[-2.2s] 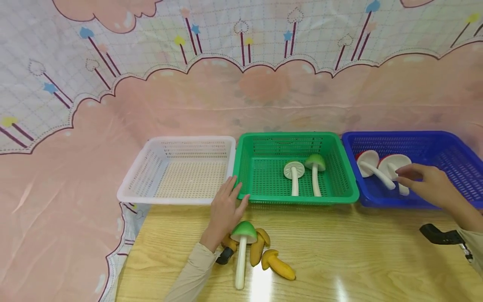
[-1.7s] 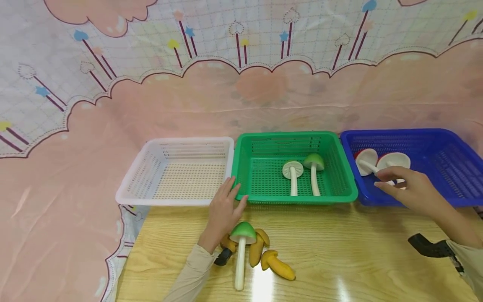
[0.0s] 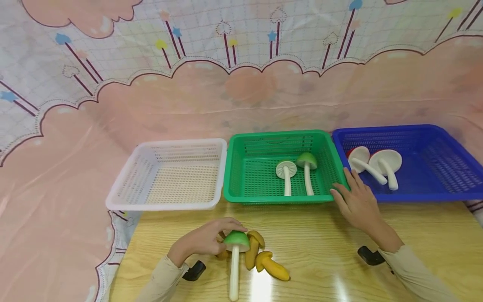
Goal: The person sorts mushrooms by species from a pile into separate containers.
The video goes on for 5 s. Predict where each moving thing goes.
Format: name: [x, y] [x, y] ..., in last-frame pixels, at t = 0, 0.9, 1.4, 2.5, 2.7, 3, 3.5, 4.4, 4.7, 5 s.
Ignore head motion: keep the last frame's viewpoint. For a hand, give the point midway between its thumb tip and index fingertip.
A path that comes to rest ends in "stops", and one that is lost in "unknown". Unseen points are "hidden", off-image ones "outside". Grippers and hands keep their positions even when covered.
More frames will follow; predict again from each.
green-capped mushroom with white stem: [235, 256] [232, 273] [232, 255] [195, 174] [194, 171] [197, 168] [201, 174] [198, 183] stops
left hand: [232, 237] [239, 256] [232, 237] [180, 162] [179, 157] [183, 156] [187, 164] [199, 174] [203, 189] [209, 211]

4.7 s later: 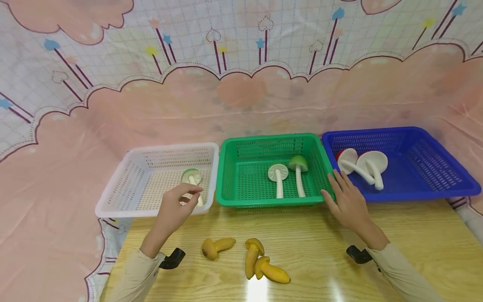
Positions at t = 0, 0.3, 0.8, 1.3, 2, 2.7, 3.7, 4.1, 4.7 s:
yellow mushroom with brownish cap: [217, 247] [217, 247] [217, 247] [218, 245] [214, 232] [201, 210] [175, 184] [166, 173] [150, 164]
left hand: [195, 193] [201, 214] [209, 247] [211, 248] [207, 236] [194, 214] [169, 187] [160, 176] [146, 165]

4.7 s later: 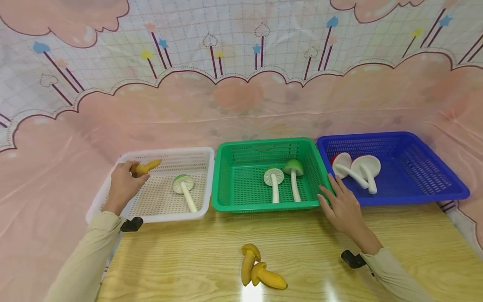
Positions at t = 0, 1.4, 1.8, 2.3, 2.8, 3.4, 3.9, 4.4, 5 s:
green-capped mushroom with white stem: [185, 190] [185, 190] [185, 190] [185, 190] [185, 190] [186, 192] [202, 155] [245, 173] [244, 177]
yellow mushroom with brownish cap: [144, 169] [156, 179] [161, 187] [165, 191] stops
left hand: [140, 169] [150, 183] [156, 194] [171, 184] [171, 182] [180, 181] [188, 141] [235, 157] [254, 195]

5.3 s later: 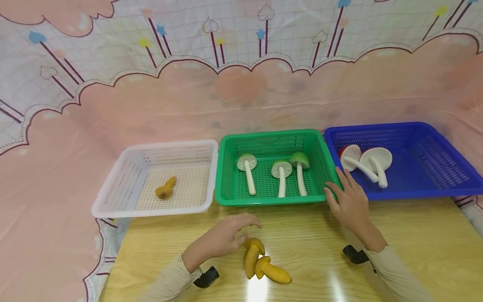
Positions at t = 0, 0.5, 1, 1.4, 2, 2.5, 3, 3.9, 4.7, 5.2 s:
ochre-yellow mushroom: [252, 256] [251, 259] [238, 244] [218, 222] [190, 192] [182, 180] [181, 170] [186, 181] [185, 188] [185, 188]
left hand: [251, 231] [254, 249] [233, 229] [206, 210] [174, 186] [167, 177] [167, 167] [172, 176] [197, 173] [225, 211]

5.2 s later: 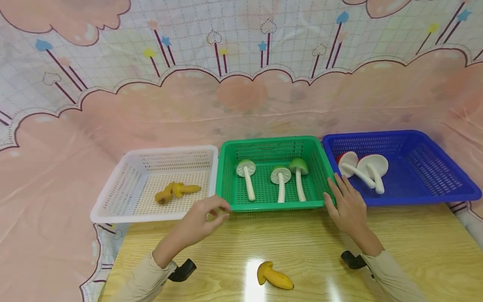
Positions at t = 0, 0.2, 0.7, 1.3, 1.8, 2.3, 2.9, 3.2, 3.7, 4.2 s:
bright yellow mushroom: [275, 277] [275, 277] [275, 277] [272, 278] [244, 245] [214, 216] [201, 198] [195, 188] [188, 180] [186, 189]
left hand: [226, 214] [240, 234] [267, 278] [269, 285] [239, 254] [210, 224] [196, 205] [190, 194] [183, 185] [180, 192]

